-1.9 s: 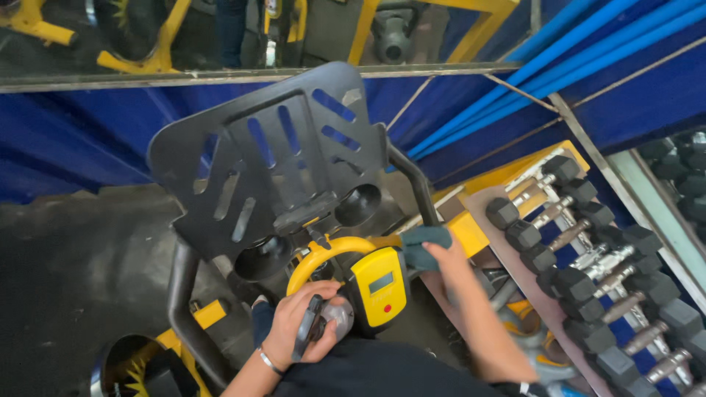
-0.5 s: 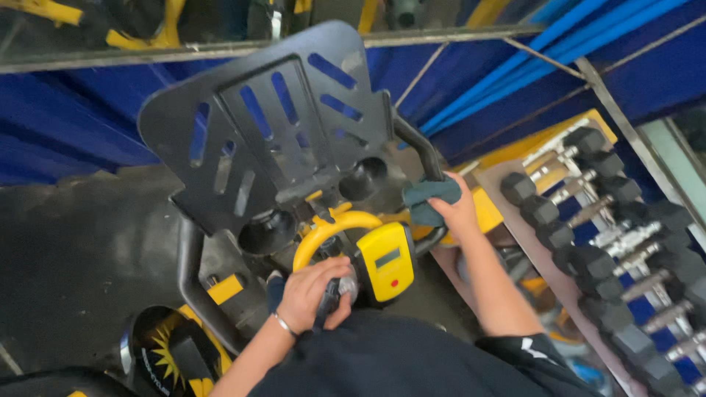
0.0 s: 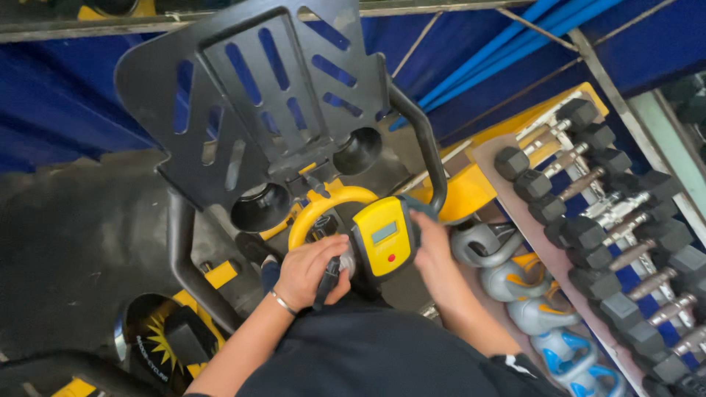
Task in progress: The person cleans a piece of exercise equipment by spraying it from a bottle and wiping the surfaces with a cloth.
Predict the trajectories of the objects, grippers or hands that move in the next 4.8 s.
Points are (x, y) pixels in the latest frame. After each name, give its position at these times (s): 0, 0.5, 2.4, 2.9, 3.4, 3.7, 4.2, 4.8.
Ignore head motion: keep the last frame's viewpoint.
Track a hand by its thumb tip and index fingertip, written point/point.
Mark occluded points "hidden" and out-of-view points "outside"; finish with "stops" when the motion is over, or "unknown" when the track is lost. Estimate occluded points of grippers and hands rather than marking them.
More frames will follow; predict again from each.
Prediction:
clear spray bottle with black trigger: (334, 276) (334, 278) hidden hidden hidden outside outside outside
dark teal cleaning cloth: (418, 210) (421, 211) hidden hidden hidden (517, 336) (503, 306) (486, 269)
right hand: (410, 204)/(419, 206) (405, 207)/(405, 210) unknown

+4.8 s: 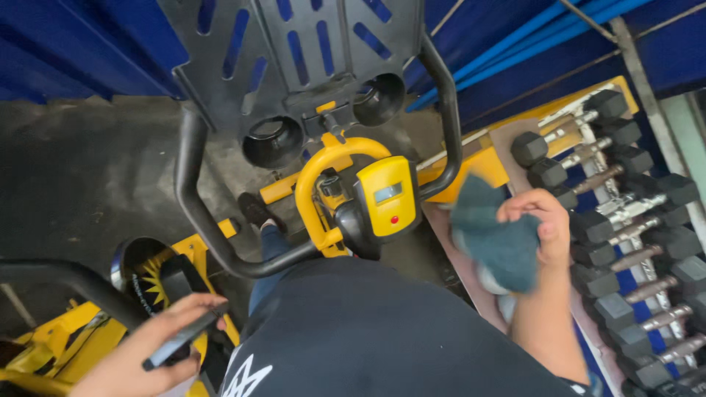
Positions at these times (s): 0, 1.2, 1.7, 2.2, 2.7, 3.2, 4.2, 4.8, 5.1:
clear spray bottle with black trigger: (185, 340) (323, 231) (318, 223) stops
dark teal cleaning cloth: (494, 234) (457, 147) (382, 125) (301, 101) (197, 70) (158, 22) hidden hidden (214, 13)
left hand: (204, 355)/(234, 318) (324, 248)/(357, 189) (320, 242)/(352, 194) stops
right hand: (533, 229)/(502, 210) (453, 143)/(505, 124) unknown

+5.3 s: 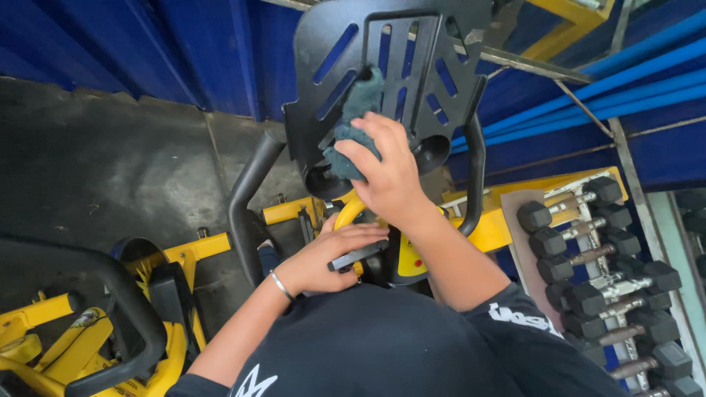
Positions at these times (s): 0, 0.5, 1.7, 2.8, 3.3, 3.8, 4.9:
dark teal cleaning cloth: (355, 124) (346, 30) (384, 105) (423, 134) (373, 11) (269, 56) hidden
right hand: (349, 153)/(337, 140) (385, 37)/outside (382, 141)/(359, 131) (424, 138)/(419, 115) (378, 16)/outside (302, 44)/(270, 28) unknown

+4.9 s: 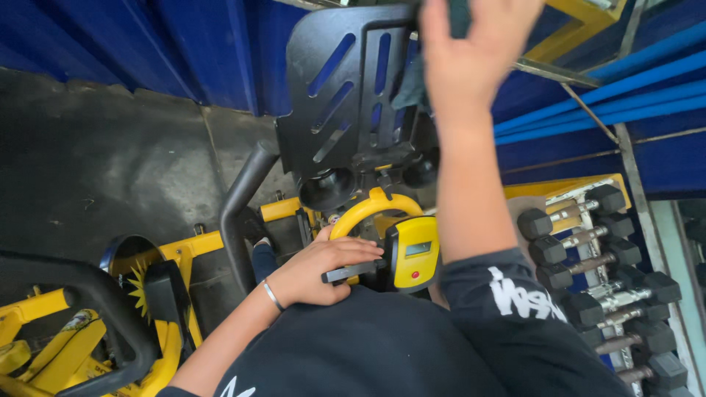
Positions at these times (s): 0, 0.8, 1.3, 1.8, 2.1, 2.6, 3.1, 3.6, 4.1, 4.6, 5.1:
dark teal cleaning cloth: hidden (477, 35) (475, 98) (451, 59) (461, 107) (446, 58) (425, 91) (420, 100) (409, 91) (405, 96) (383, 95)

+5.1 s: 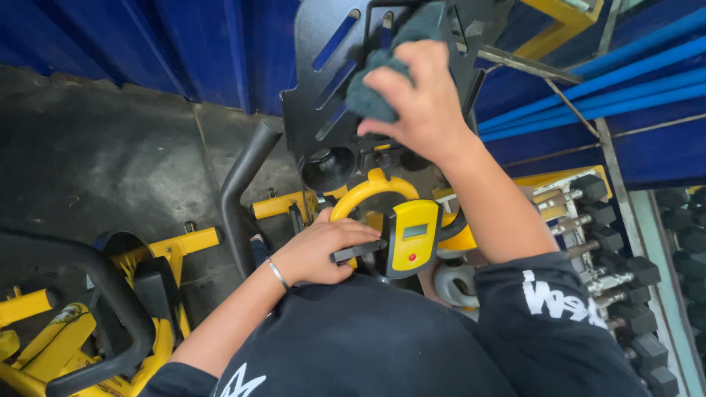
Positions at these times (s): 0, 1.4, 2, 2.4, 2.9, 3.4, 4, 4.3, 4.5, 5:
dark teal cleaning cloth: (386, 72) (444, 45) (410, 73) (449, 117) (396, 95) (427, 103) (434, 143) (412, 150) (419, 150) (412, 152)
right hand: (354, 123)/(375, 75) (408, 72)/outside (377, 127)/(399, 52) (414, 145)/(452, 85) (353, 152)/(374, 95) (399, 138)/(427, 89) (409, 171)/(422, 137) (415, 163)/(424, 131) (418, 153)/(426, 133) (412, 162)/(416, 130)

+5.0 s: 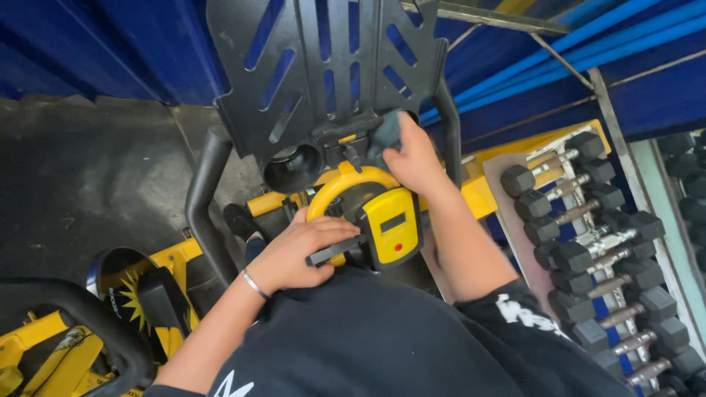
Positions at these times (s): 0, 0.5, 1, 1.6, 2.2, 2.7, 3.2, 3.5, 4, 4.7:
dark teal cleaning cloth: (385, 137) (380, 140) (398, 132) (402, 124) (396, 131) (391, 136) (373, 143) (283, 114) (286, 159) (288, 171)
left hand: (325, 267)/(357, 236) (328, 267)/(358, 236) (327, 267)/(358, 237) (328, 268)/(358, 237) (325, 267)/(358, 237) (327, 268)/(358, 238) (329, 269)/(358, 237) (329, 270)/(359, 236) (330, 266)/(351, 239) (331, 270)/(339, 252)
right hand: (386, 148)/(385, 113) (392, 135)/(393, 137) (387, 148)/(405, 127) (394, 171)/(384, 161) (385, 143)/(384, 134) (377, 160)/(386, 125) (345, 186)/(379, 163) (297, 169)/(266, 148) (281, 174)/(281, 176) (282, 166)/(296, 165)

